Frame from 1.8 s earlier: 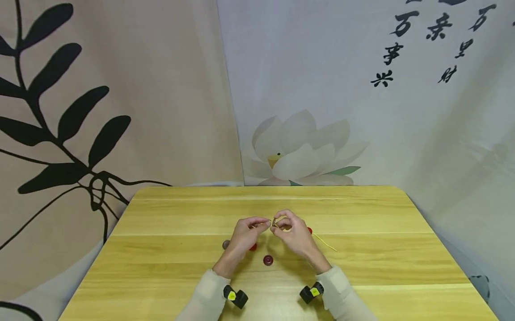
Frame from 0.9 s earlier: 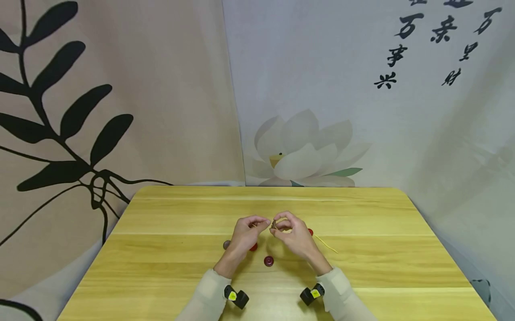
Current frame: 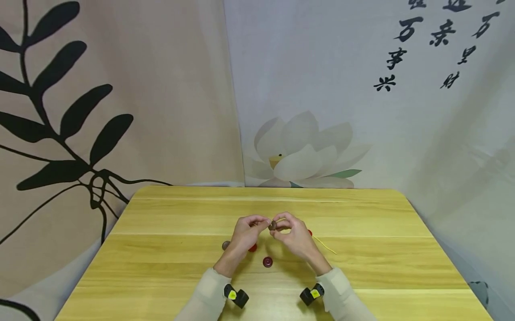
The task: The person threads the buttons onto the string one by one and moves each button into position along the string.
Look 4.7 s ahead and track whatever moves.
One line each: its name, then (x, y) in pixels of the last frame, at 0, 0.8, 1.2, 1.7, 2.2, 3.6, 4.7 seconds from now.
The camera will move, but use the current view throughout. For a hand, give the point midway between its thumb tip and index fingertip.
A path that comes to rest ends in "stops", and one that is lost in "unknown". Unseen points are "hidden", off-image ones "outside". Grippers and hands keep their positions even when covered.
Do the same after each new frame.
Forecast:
brown button: (273, 226) (272, 224) (272, 223) (273, 224) (274, 224) (281, 224) (287, 225)
yellow string: (286, 231) (285, 229) (286, 228) (286, 228) (284, 228) (276, 221) (278, 221)
left hand: (265, 221) (262, 218) (261, 216) (259, 214) (259, 215) (257, 211) (255, 211)
right hand: (267, 227) (266, 225) (267, 224) (268, 224) (268, 225) (276, 224) (281, 225)

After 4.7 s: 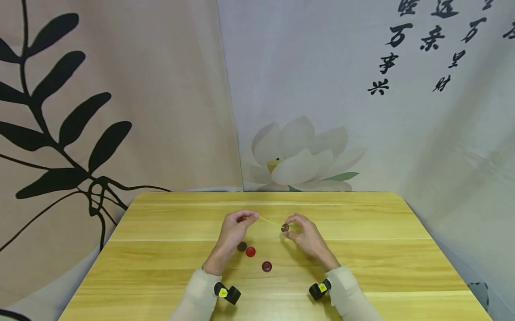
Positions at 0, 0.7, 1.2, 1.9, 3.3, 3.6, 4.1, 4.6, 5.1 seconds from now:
right hand: (280, 228) (283, 233) (284, 235) (286, 236) (276, 229) (262, 226) (260, 224) (263, 225) (265, 224)

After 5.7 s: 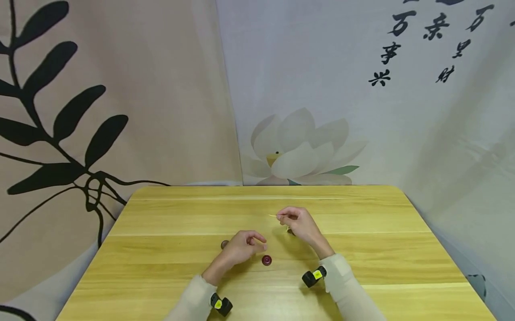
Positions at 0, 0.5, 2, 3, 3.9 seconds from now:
dark red button: (266, 260) (266, 260) (265, 257) hidden (258, 232)
yellow string: (280, 220) (285, 230) stops
left hand: (262, 244) (264, 259) (264, 259) (263, 245) (253, 231)

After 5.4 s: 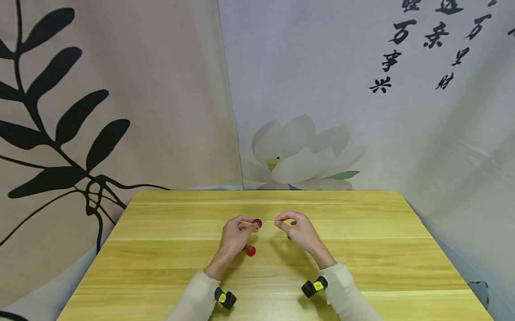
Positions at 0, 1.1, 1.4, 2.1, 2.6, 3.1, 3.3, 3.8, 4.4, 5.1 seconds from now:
dark red button: (257, 224) (262, 224) (262, 224) (263, 225) (262, 227) (262, 227) (263, 226) (266, 227) (267, 227) (269, 229)
right hand: (270, 222) (268, 227) (267, 227) (266, 229) (264, 228) stops

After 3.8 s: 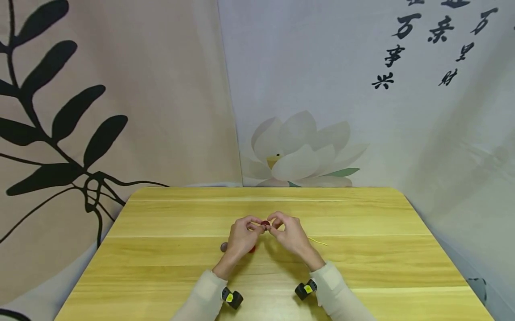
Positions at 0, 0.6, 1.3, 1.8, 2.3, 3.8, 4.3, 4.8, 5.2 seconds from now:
dark red button: (266, 225) (267, 225) (269, 227) (269, 227) (270, 227) (273, 226) (274, 225) (277, 225) (278, 225)

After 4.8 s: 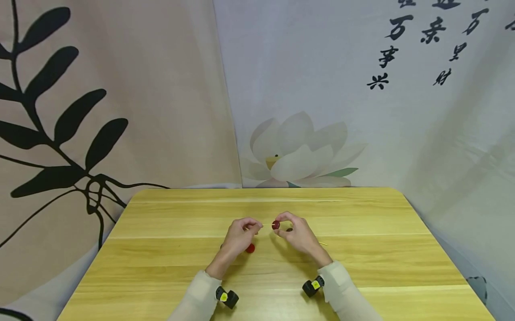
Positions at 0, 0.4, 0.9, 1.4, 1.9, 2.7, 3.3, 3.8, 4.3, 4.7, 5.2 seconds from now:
dark red button: (276, 225) (277, 225) (278, 225) (278, 229) (282, 229) (286, 230) (287, 231) (287, 230) (287, 230) (285, 231) (284, 234)
right hand: (270, 226) (272, 225) (272, 225) (272, 230) (277, 231) (279, 232) (282, 233) (282, 233) (281, 233) (279, 229) (270, 221)

